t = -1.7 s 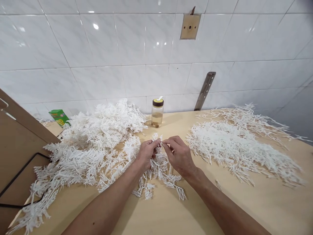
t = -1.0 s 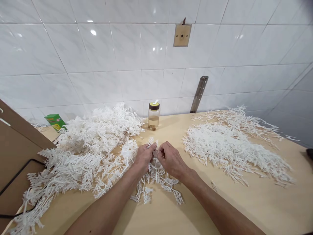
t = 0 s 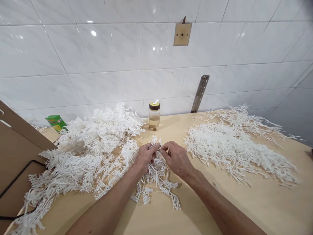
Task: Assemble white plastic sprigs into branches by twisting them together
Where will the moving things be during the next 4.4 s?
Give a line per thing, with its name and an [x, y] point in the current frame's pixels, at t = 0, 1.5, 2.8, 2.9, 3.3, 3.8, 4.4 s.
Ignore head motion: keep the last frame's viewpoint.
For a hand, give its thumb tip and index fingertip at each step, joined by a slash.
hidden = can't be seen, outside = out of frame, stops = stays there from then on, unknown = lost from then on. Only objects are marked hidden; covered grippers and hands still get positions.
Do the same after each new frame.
white plastic branch with sprigs: [158, 170] [158, 174] [157, 175] [158, 175] [161, 174] [159, 175] [159, 176]
right hand: [163, 149]/[162, 152] [165, 146]/[166, 152] [163, 147]/[164, 149] [163, 147]/[164, 150] [166, 147]/[165, 149] [191, 138]/[190, 137] [166, 146]/[167, 150]

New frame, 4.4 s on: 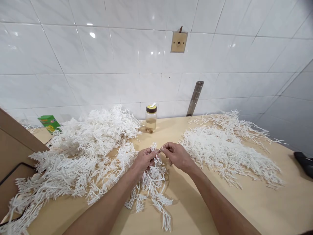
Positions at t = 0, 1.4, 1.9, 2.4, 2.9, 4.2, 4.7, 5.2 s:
white plastic branch with sprigs: [155, 180] [154, 181] [155, 179] [154, 181] [154, 188] [155, 184] stops
left hand: [161, 149]/[155, 157] [162, 150]/[158, 158] [159, 147]/[156, 155] [165, 154]/[158, 160] [171, 161]/[162, 167] [168, 157]/[165, 162] [168, 159]/[163, 163] [167, 157]/[159, 162]
right hand: [162, 148]/[163, 153] [164, 146]/[167, 152] [162, 151]/[164, 153] [165, 152]/[165, 154] [166, 152]/[162, 151] [168, 152]/[166, 157] [168, 154]/[169, 159] [166, 153]/[166, 157]

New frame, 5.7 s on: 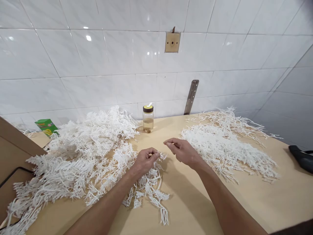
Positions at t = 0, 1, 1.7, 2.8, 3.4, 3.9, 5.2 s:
white plastic branch with sprigs: [153, 181] [152, 183] [153, 180] [151, 181] [151, 182] [148, 177] [153, 179]
left hand: [161, 153]/[158, 158] [160, 155]/[156, 160] [158, 150]/[155, 156] [159, 151]/[155, 155] [158, 155]/[154, 160] [151, 148]/[149, 154] [157, 153]/[154, 157]
right hand: [169, 144]/[166, 145] [172, 145]/[170, 148] [160, 153]/[162, 157] [160, 152]/[160, 155] [162, 154]/[163, 159] [176, 141]/[176, 142] [160, 157]/[160, 159]

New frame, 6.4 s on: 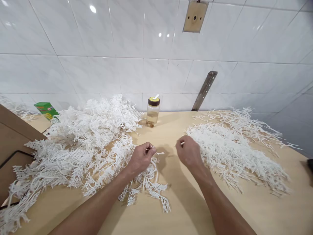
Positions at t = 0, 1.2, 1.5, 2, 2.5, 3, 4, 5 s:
white plastic branch with sprigs: [151, 178] [150, 178] [152, 178] [150, 169] [152, 170] [155, 170] [160, 150] [158, 151]
left hand: [157, 149]/[154, 154] [159, 147]/[155, 154] [158, 147]/[153, 153] [155, 140]/[155, 143] [159, 142]/[157, 141] [153, 137]/[154, 140] [161, 138]/[159, 140] [157, 135]/[153, 143]
right hand: [179, 142]/[178, 145] [162, 150]/[161, 150] [161, 152]/[160, 155] [196, 136]/[198, 135] [161, 144]/[159, 149] [291, 120]/outside [163, 119]/[164, 124] [161, 137]/[162, 137]

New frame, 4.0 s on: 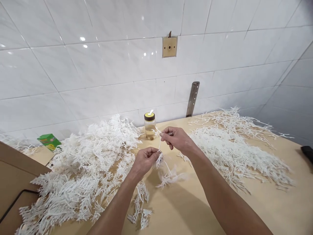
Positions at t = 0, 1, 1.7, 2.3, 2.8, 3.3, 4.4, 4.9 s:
white plastic branch with sprigs: [163, 164] [161, 165] [158, 164] [165, 163] [166, 160] [168, 160] [171, 165] [168, 157]
left hand: [162, 152]/[161, 154] [158, 150]/[156, 158] [155, 148]/[155, 151] [163, 168]/[162, 166] [160, 167]/[160, 164] [157, 169]/[157, 173] [160, 174]/[163, 176] [165, 165]/[162, 165]
right hand: [161, 134]/[162, 138] [162, 151]/[163, 150] [159, 156]/[159, 156] [165, 148]/[166, 148] [168, 147]/[170, 146] [169, 148]/[170, 145] [170, 145]/[172, 144] [178, 145]/[178, 149]

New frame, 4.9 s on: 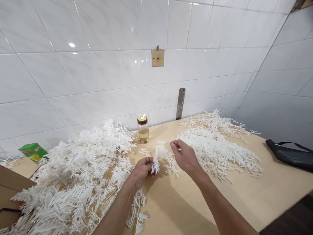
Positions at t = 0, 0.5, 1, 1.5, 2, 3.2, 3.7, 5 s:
white plastic branch with sprigs: [162, 158] [157, 156] [157, 173] [155, 163] [157, 173] [163, 163] [163, 164] [157, 170]
left hand: [159, 166]/[156, 166] [162, 166]/[158, 164] [153, 184]/[157, 183] [153, 162]/[153, 157] [154, 158]/[152, 161] [152, 156]/[154, 164] [162, 166]/[158, 171] [153, 159]/[153, 164]
right hand: [170, 146]/[170, 149] [162, 166]/[157, 168] [166, 165]/[163, 159] [162, 165]/[160, 166] [169, 156]/[167, 156] [174, 150]/[176, 149] [171, 143]/[174, 144] [156, 163]/[158, 163]

